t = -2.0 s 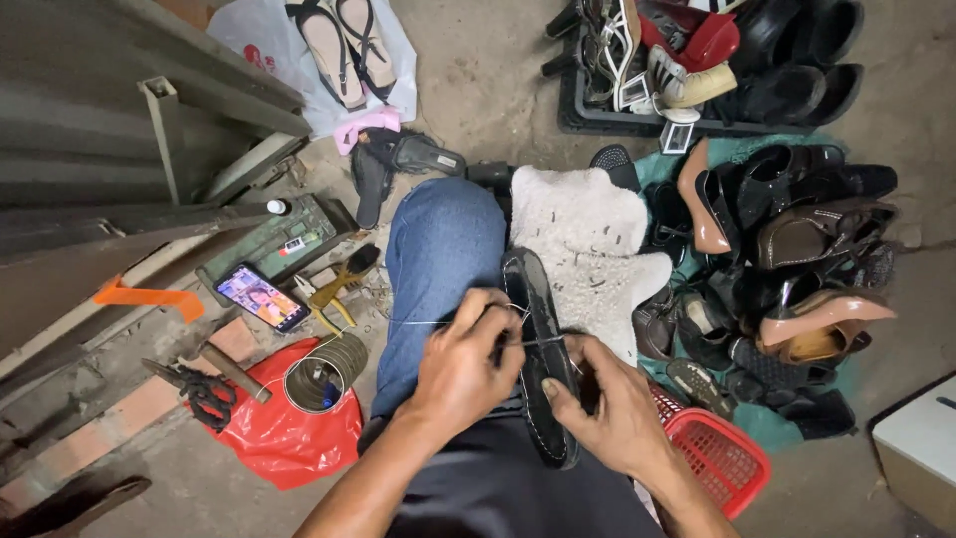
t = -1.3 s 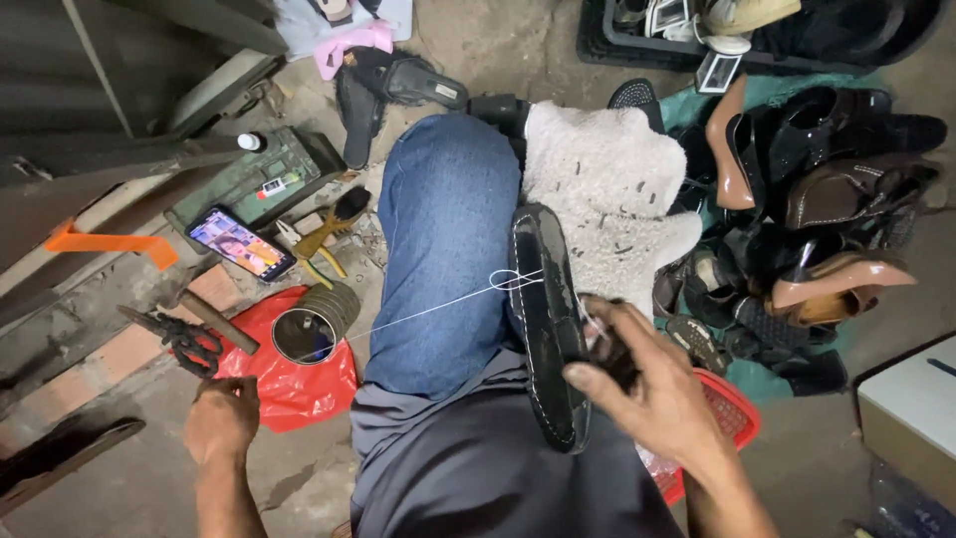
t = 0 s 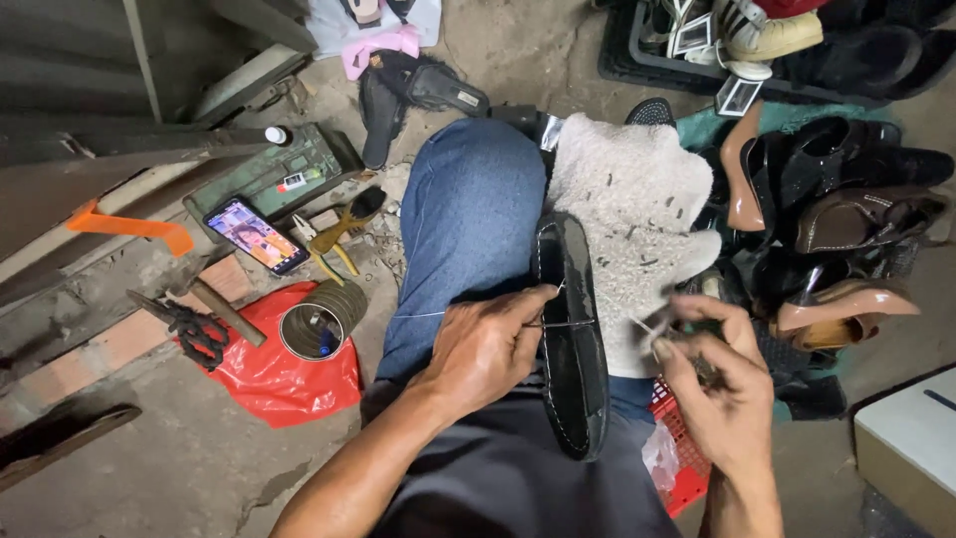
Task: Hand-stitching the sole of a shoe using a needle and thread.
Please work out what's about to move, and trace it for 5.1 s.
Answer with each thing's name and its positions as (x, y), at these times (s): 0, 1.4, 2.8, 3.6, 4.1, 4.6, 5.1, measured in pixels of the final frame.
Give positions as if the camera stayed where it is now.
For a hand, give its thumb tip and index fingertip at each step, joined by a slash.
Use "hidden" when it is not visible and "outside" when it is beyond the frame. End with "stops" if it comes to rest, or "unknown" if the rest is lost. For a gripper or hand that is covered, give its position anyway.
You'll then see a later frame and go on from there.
black shoe sole: (571, 335) (613, 326) (656, 329) (607, 323) (586, 324) (589, 331) (584, 336)
stitching awl needle: (538, 324) (543, 282) (591, 294) (578, 270) (563, 267) (566, 276) (562, 282)
white thread: (556, 290) (582, 275) (581, 286) (635, 279) stops
left hand: (527, 327)/(553, 287) (520, 332)/(534, 283) (547, 328)/(587, 295) (524, 284)/(582, 263) (538, 289)/(569, 271) (532, 298)/(570, 280) (560, 288)/(569, 273)
right hand: (663, 353)/(657, 354) (701, 408)/(694, 365) (662, 384)/(696, 318) (611, 375)/(643, 315) (591, 384)/(618, 316) (578, 387)/(628, 332) (567, 394)/(617, 335)

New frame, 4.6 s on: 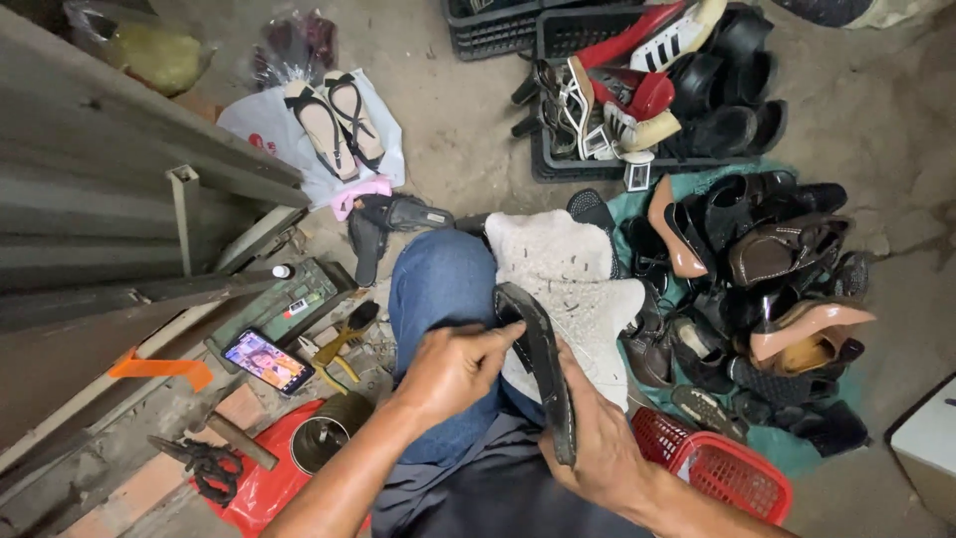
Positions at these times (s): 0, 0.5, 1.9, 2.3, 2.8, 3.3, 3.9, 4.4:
black shoe sole: (545, 368) (542, 373) (528, 390) (535, 391) (538, 374) (533, 383) (534, 375) (536, 383)
stitching awl needle: (520, 329) (518, 334) (539, 340) (544, 345) (459, 376) (457, 384) (511, 374) (514, 373)
white thread: (571, 319) (571, 319) (544, 336) (557, 343) (498, 353) (485, 351) (491, 353) (498, 349)
left hand: (496, 352)/(524, 331) (516, 339)/(523, 327) (497, 361)/(498, 368) (509, 369)/(502, 374) (490, 395)/(433, 391) (461, 387)/(446, 408) (504, 380)/(493, 392) (504, 363)/(495, 354)
right hand: (553, 424)/(570, 358) (545, 432)/(563, 363) (562, 357)/(556, 335) (579, 360)/(571, 323) (565, 357)/(565, 313) (586, 402)/(575, 394) (550, 512)/(550, 391) (559, 513)/(563, 392)

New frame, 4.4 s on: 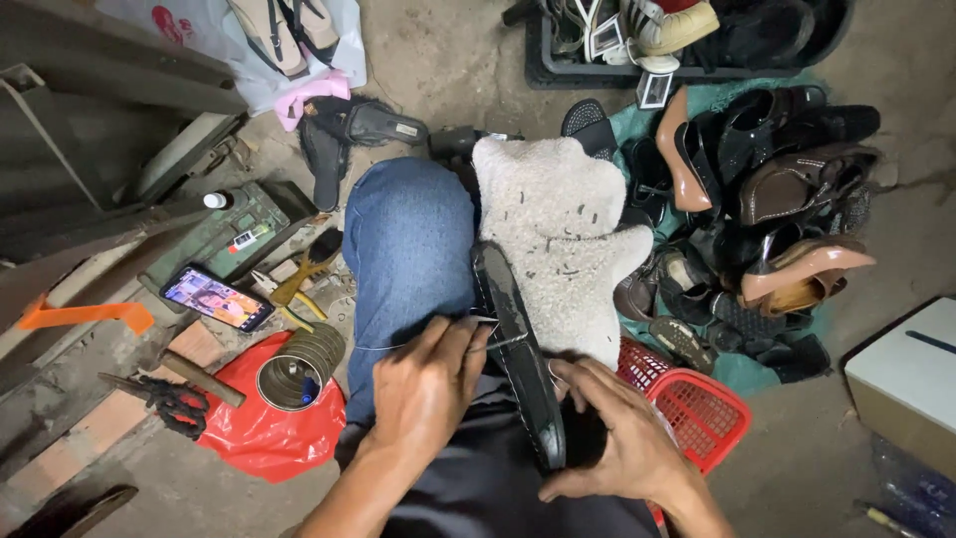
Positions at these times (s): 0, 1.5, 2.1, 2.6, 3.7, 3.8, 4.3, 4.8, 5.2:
black shoe sole: (521, 356) (520, 360) (528, 357) (527, 351) (568, 327) (581, 321) (591, 321) (589, 331) (530, 354)
stitching awl needle: (496, 345) (410, 350) (464, 365) (461, 363) (488, 323) (490, 329) (541, 319) (532, 319) (494, 317)
white thread: (478, 318) (467, 325) (502, 322) (504, 325) (521, 309) (511, 304) (489, 311) (491, 308) (689, 327)
left hand: (484, 334)/(474, 322) (429, 363)/(427, 325) (481, 356)/(503, 326) (480, 351)/(503, 326) (467, 372)/(477, 317) (481, 380)/(501, 330) (516, 359)/(541, 315) (493, 362)/(528, 319) (448, 347)/(486, 318)
right hand: (539, 495)/(550, 361) (651, 339)/(666, 317) (604, 382)/(611, 398) (560, 354)/(554, 329) (662, 382)/(655, 350) (681, 348)/(648, 350) (657, 339)/(639, 334) (609, 379)/(635, 316) (529, 417)/(543, 348)

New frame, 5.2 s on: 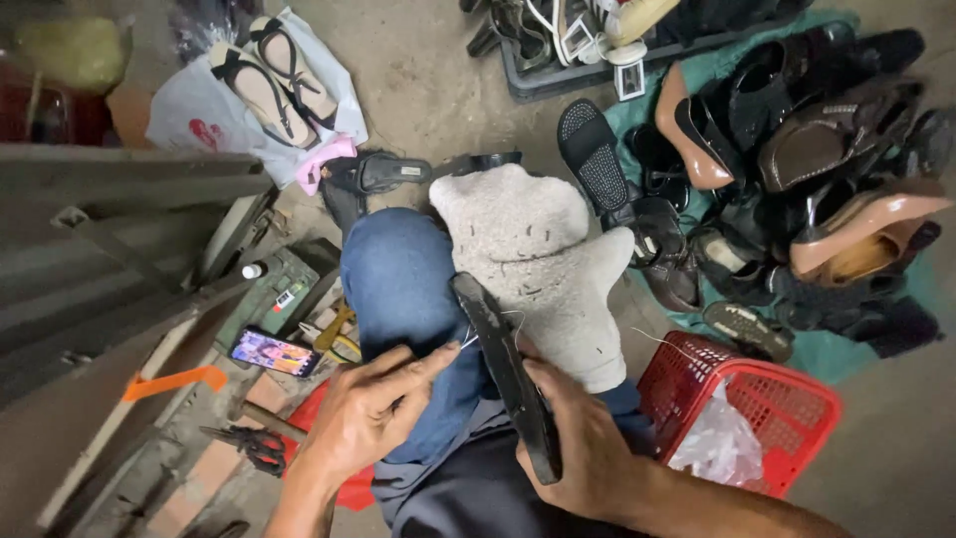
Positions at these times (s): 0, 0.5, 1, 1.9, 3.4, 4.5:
black shoe sole: (508, 374) (521, 360) (518, 370) (505, 393) (491, 410) (494, 404)
stitching awl needle: (463, 344) (481, 321) (476, 323) (469, 348) (502, 347) (505, 345)
white thread: (511, 318) (511, 318) (511, 318) hidden (508, 344) (516, 338)
left hand: (425, 378)/(453, 347) (452, 345)/(484, 320) (457, 349)/(480, 324) (446, 369)/(472, 344) (463, 374)/(463, 373) (462, 372)/(462, 380)
right hand: (523, 435)/(526, 365) (505, 442)/(536, 352) (511, 439)/(531, 365) (507, 446)/(521, 375) (512, 360)/(517, 338) (533, 363)/(522, 329)

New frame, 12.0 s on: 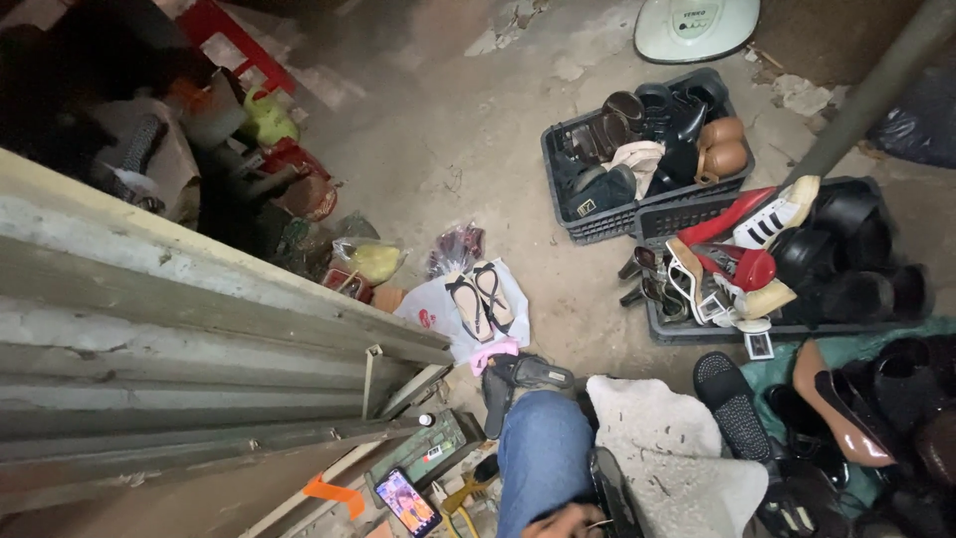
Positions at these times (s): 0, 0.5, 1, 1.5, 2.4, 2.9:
black shoe sole: (614, 496) (644, 513) (682, 534) (686, 517) (684, 518) (679, 520)
stitching awl needle: hidden (567, 491) (576, 502) (625, 515) (649, 499) (634, 497)
white thread: hidden (604, 514) (608, 518) (622, 495) stops
left hand: (597, 532)/(606, 522) (559, 536)/(560, 488) outside/(571, 497) outside/(616, 521) (628, 532)/(642, 499) (614, 530)/(629, 501)

